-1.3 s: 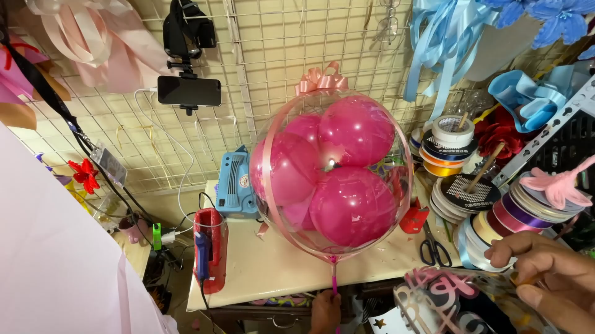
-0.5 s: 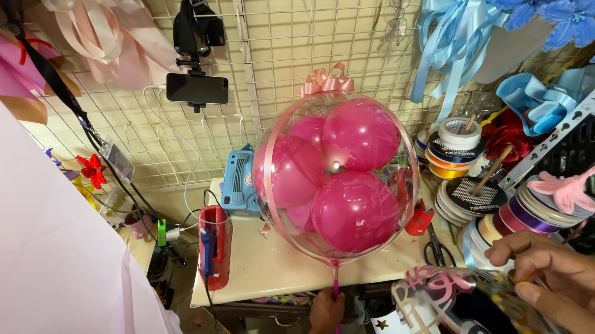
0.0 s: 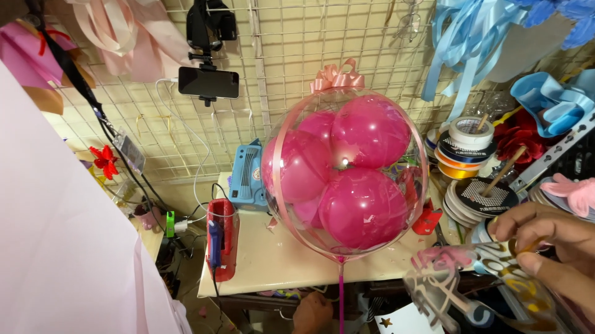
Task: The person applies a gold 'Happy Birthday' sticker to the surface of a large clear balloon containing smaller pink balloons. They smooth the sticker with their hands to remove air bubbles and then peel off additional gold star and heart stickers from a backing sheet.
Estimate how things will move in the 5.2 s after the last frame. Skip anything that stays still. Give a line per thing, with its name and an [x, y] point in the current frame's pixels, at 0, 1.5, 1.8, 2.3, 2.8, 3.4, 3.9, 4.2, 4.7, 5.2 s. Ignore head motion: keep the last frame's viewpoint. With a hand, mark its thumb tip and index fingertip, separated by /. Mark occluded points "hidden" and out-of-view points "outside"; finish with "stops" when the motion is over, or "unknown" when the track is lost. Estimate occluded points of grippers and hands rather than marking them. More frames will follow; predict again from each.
gold Happy Birthday sticker: [483, 288] [371, 169] [352, 158] [342, 153] [340, 151] [346, 150] stops
left hand: [326, 304]/[327, 304] [311, 166]/[312, 175] [298, 159]/[299, 163] [294, 154]/[294, 160] [292, 151]/[291, 157] [294, 149]/[297, 156] [295, 151]/[297, 158] [294, 151]/[296, 159] [297, 151]/[297, 157] [300, 151]/[296, 158]
right hand: [521, 254]/[516, 258] [406, 148]/[408, 150] [382, 140]/[387, 140] [369, 134]/[377, 135] [364, 131]/[373, 133] [374, 131]/[381, 133] stops

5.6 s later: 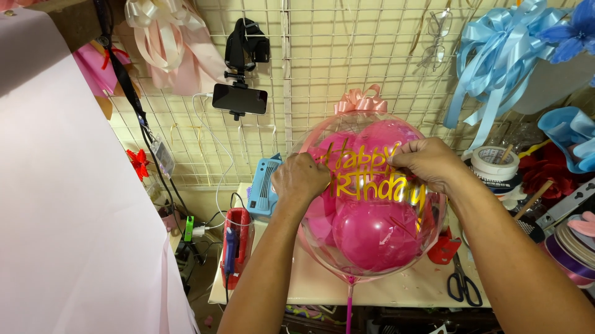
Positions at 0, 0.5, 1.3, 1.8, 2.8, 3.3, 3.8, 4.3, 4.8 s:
left hand: [322, 169]/[310, 172] [324, 169]/[307, 169] [323, 155]/[324, 142] [347, 181]/[339, 141] [338, 184]/[334, 143] [331, 189]/[326, 145] [347, 179]/[336, 130] [357, 152]/[352, 124] [351, 142]/[347, 124]

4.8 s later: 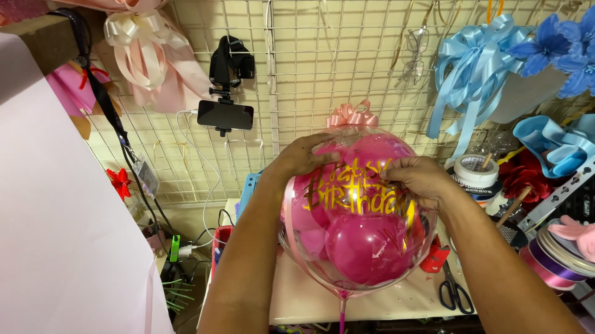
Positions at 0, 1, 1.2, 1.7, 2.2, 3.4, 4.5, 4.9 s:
left hand: [339, 156]/[333, 139] [327, 162]/[323, 138] [324, 159]/[321, 135] [333, 169]/[317, 132] [338, 189]/[310, 139] [344, 171]/[317, 126] [345, 187]/[315, 141] [346, 195]/[315, 144]

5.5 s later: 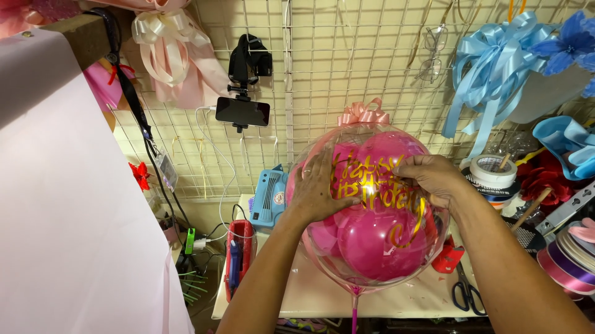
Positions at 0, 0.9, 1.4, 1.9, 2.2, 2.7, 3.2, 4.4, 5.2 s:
gold Happy Birthday sticker: [372, 185] [373, 183] [374, 184] [377, 185] [377, 186] [377, 186] [382, 186] [384, 187] [387, 187]
left hand: [362, 204]/[331, 148] [364, 158]/[358, 126] [378, 172]/[355, 130] [385, 201]/[361, 144] [383, 196]/[357, 144] [385, 180]/[365, 129] [390, 173]/[369, 127] [395, 187]/[367, 137] [404, 210]/[383, 146]
right hand: [395, 170]/[401, 169] [399, 169]/[402, 169] [394, 171]/[400, 170] [398, 173]/[403, 171] [400, 171]/[403, 169] [397, 169]/[403, 169] [403, 172]/[407, 171] stops

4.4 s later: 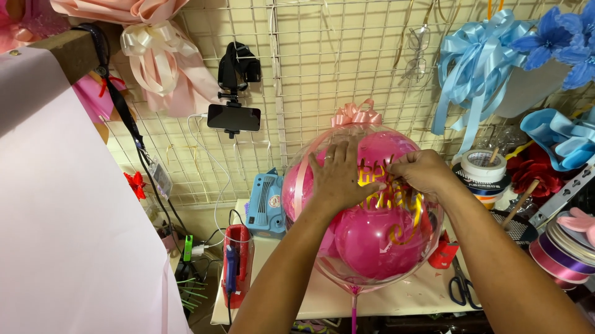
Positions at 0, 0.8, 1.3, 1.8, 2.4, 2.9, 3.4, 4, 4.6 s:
left hand: [383, 185]/[354, 137] [392, 208]/[370, 146] [389, 208]/[368, 145] [388, 207]/[364, 145] [385, 195]/[364, 153] [390, 185]/[370, 142] [388, 180]/[368, 148] [374, 169]/[368, 147] [384, 177]/[370, 140]
right hand: [394, 169]/[397, 171] [396, 171]/[397, 172] [395, 171]/[397, 172] [397, 180]/[405, 170] [398, 191]/[404, 174] [398, 190]/[406, 173] [397, 191]/[406, 174] [399, 191]/[404, 175] [393, 193]/[401, 177]

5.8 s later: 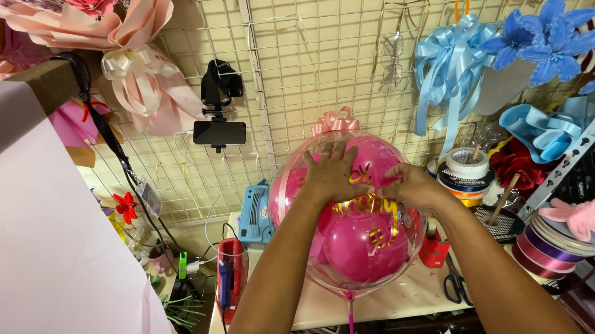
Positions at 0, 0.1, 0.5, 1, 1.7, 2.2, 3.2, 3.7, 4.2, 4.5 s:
left hand: [375, 190]/[356, 150] [373, 191]/[356, 150] [369, 200]/[356, 151] [374, 215]/[353, 155] [366, 217]/[347, 155] [387, 204]/[364, 146] [376, 199]/[368, 148] [378, 181]/[367, 142] [379, 204]/[369, 153] [379, 216]/[370, 155]
right hand: [382, 195]/[387, 179] [382, 195]/[387, 179] [380, 194]/[387, 178] [377, 193]/[388, 177] [378, 191]/[387, 177] [378, 191]/[383, 177] [391, 202]/[398, 186] stops

